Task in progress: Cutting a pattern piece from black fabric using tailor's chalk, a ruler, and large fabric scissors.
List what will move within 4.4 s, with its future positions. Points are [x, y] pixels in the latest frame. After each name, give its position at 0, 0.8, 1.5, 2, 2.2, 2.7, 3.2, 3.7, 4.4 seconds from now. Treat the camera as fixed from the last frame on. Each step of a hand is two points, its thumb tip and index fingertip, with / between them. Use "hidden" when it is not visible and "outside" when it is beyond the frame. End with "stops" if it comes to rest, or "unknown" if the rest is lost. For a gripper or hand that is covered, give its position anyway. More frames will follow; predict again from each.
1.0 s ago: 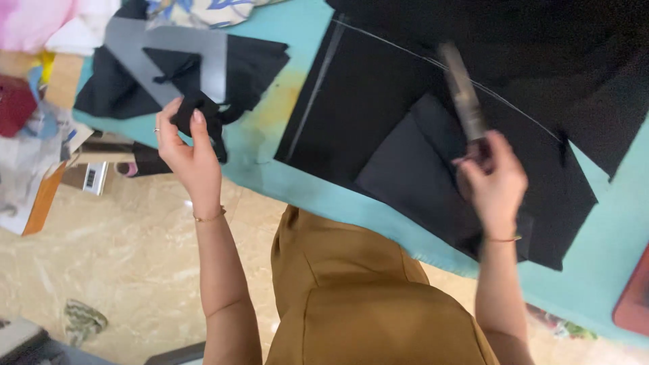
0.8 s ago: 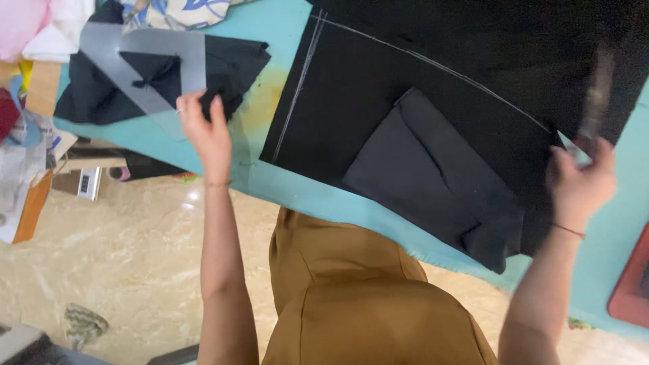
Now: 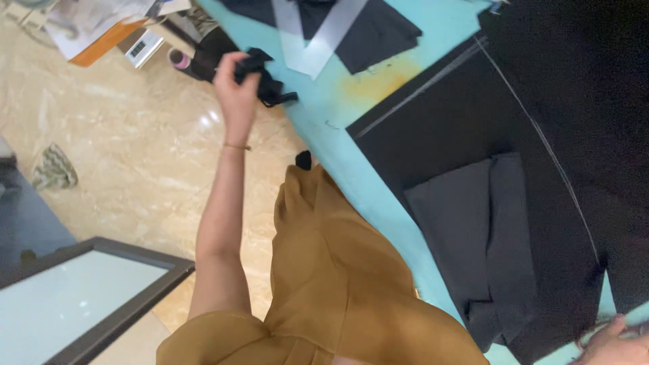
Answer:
large fabric scissors: [613, 333] [638, 330] outside stops
bunch of black fabric offcuts: [260, 77] [222, 64] hidden hidden hidden hidden hidden hidden hidden
folded dark grey fabric piece: [479, 243] [479, 243] [479, 243] [505, 246] [509, 242] [611, 304] [637, 341] stops
chalk-marked black pattern piece: [482, 167] [482, 167] [482, 167] [482, 167] [482, 167] [482, 167] [487, 219] [516, 251] [588, 269]
left hand: [255, 73]/[250, 61] [220, 58]/[214, 53] [321, 182]/[319, 179] [451, 191]/[460, 172] [453, 197]/[460, 172] [411, 134]/[416, 112] [411, 126]/[406, 102] [500, 268]/[512, 252] [468, 207]/[470, 176]
right hand: [613, 325]/[637, 333] [449, 214]/[467, 211] [481, 260]/[505, 264] [522, 288]/[557, 297] [516, 273]/[530, 277] [613, 300]/[628, 306] [564, 306]/[584, 305] [545, 307]/[562, 312] [515, 260]/[532, 252]

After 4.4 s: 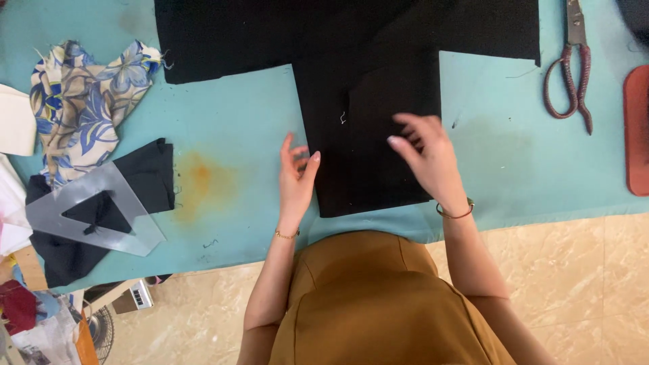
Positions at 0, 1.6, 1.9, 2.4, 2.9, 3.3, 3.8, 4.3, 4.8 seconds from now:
chalk-marked black pattern piece: [371, 137] outside outside outside hidden hidden hidden hidden hidden
large black fabric sheet: [340, 28] [340, 28] [340, 28] [407, 36] [395, 14] outside outside outside outside
small black fabric snippets: hidden hidden hidden hidden hidden [308, 75] [331, 82] [287, 66] [304, 60]
left hand: [318, 158]/[293, 135] [262, 114]/[235, 101] [220, 93]/[187, 90] [214, 96]/[214, 98] [213, 115]/[219, 107] [191, 52]/[195, 41] [345, 84]/[324, 70] [286, 68]/[281, 66] [300, 62]/[296, 59]
right hand: [390, 149]/[394, 124] [601, 51]/[647, 16] [603, 83]/[637, 54] [574, 71]/[577, 73] [550, 24]/[585, 8] outside [590, 42]/[598, 31] [589, 39]/[590, 32] [589, 38]/[587, 34]

